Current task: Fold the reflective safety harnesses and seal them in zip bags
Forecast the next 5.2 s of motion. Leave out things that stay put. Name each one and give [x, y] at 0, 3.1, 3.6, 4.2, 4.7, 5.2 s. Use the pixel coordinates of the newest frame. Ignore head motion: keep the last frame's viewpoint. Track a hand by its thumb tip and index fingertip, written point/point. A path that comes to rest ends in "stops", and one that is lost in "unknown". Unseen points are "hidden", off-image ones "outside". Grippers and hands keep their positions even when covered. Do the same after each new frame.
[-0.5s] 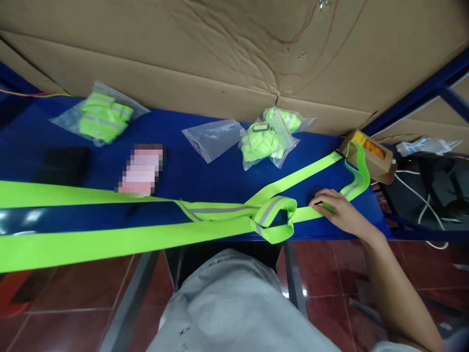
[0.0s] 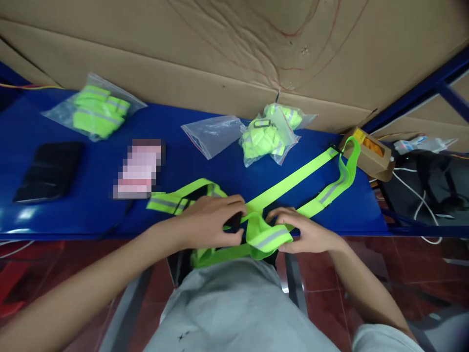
neon green reflective safety harness: [260, 225] [237, 202] [239, 206] [247, 219] [242, 217] [257, 222]
right hand: [278, 251]/[279, 235] [357, 149]/[358, 146] unknown

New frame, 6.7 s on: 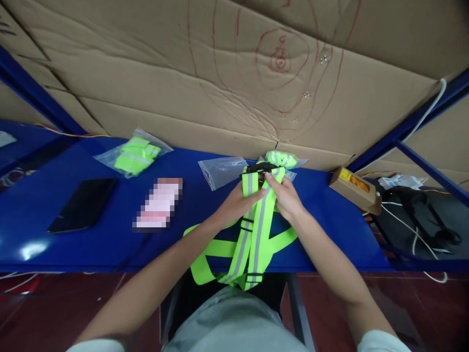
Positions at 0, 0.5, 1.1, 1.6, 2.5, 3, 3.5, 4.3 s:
neon green reflective safety harness: [255, 225] [248, 227] [242, 228] [244, 229] [252, 222] [246, 231] [246, 223] [246, 220]
left hand: [268, 191]/[267, 179] [267, 206]/[269, 192] [260, 217]/[264, 209] [258, 225]/[264, 220] [261, 228]/[269, 230] [258, 232]/[267, 229] [253, 231]/[263, 231] [250, 229]/[256, 226]
right hand: [266, 173]/[260, 177] [260, 193]/[261, 171] [254, 201]/[250, 188] [255, 196]/[255, 200] [259, 192]/[258, 186] [247, 239]/[237, 198] [256, 206]/[233, 205] [250, 192]/[246, 192]

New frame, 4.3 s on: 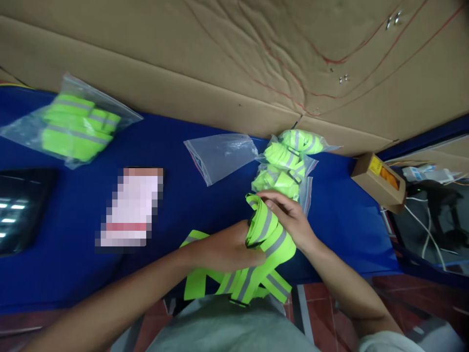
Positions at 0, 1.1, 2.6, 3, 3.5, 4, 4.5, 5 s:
neon green reflective safety harness: [260, 246] [261, 276] [305, 287] [298, 258] [294, 243] [305, 247] [296, 240] [278, 261]
left hand: [265, 261]/[273, 253] [286, 295]/[274, 283] [300, 330]/[306, 303] [262, 348]/[260, 321] [240, 317]/[243, 279] [232, 327]/[227, 275] [224, 318]/[220, 283] outside/[177, 329]
right hand: [265, 203]/[257, 196] [295, 240]/[274, 232] [334, 269]/[311, 211] [355, 216]/[324, 209] [349, 197]/[322, 191] [368, 188]/[335, 174] [360, 182]/[334, 174] [347, 180]/[327, 178]

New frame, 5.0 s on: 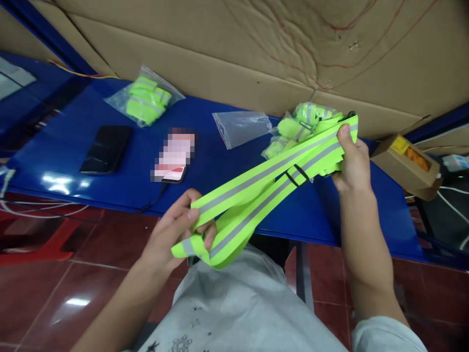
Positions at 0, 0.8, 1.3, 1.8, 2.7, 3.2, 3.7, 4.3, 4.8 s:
neon green reflective safety harness: [275, 184] [274, 179] [288, 178] [272, 188] [278, 187] [270, 187] [264, 187] stops
left hand: [196, 215]/[197, 212] [192, 213]/[181, 187] [327, 210]/[325, 198] [289, 189]/[289, 198] [282, 208]/[285, 201] [287, 205]/[296, 179] [285, 194]/[293, 180] [278, 204]/[281, 198] [281, 200]/[280, 200]
right hand: [343, 124]/[329, 132] [330, 131]/[319, 140] [306, 128]/[304, 97] [287, 153]/[280, 144] [305, 142]/[287, 150] [295, 166]/[307, 143] [292, 155]/[303, 139] [283, 152]/[272, 155] [268, 173]/[275, 149]

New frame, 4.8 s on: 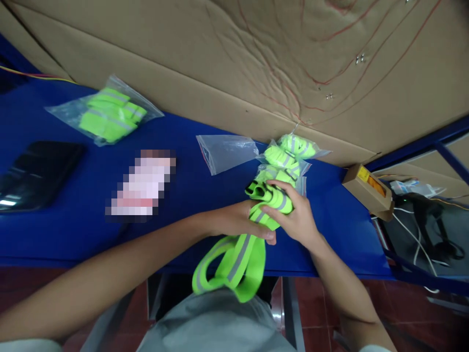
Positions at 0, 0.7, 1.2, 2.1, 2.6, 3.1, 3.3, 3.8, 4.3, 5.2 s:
neon green reflective safety harness: [255, 225] [265, 205] [268, 205] [272, 190] [282, 188] [245, 230] [249, 218] [255, 198] [256, 201] [263, 203]
left hand: [275, 240]/[273, 238] [269, 228]/[264, 224] [271, 231]/[269, 222] [273, 190]/[268, 198] [265, 194]/[246, 177] [247, 215]/[242, 204] [243, 207]/[242, 202] [238, 201]/[228, 180] [239, 201]/[235, 186] [260, 207]/[249, 206]
right hand: [261, 209]/[267, 183] [277, 194]/[273, 182] [257, 209]/[267, 178] [275, 190]/[277, 173] [277, 200]/[292, 176] [256, 236]/[254, 223] [243, 234]/[251, 204] [258, 208]/[259, 185] [263, 210]/[256, 185] [263, 213]/[254, 189]

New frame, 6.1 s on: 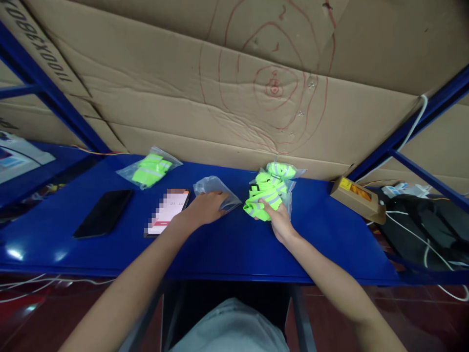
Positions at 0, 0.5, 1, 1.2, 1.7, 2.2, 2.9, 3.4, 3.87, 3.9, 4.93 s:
neon green reflective safety harness: [264, 198] [265, 196] [262, 198] [262, 200] [262, 208] [246, 223] [262, 212] [258, 209] [258, 209] [258, 209] [259, 217]
empty clear zip bag: [217, 194] [220, 206] [214, 211] stops
left hand: [225, 213]/[233, 199] [248, 205]/[247, 194] [240, 231]/[247, 187] [248, 229]/[250, 182] [241, 251]/[249, 196] [246, 243]/[247, 202] [252, 230]/[256, 205] [258, 224]/[263, 200] [259, 217]/[263, 211] [259, 219]/[263, 213] [260, 224]/[251, 191]
right hand: [261, 200]/[260, 195] [260, 200]/[262, 191] [258, 201]/[262, 189] [257, 207]/[263, 188] [267, 215]/[264, 197] [251, 231]/[244, 213] [256, 220]/[261, 200] [257, 220]/[247, 205] [262, 220]/[266, 187] [261, 221]/[265, 189] [259, 227]/[266, 203]

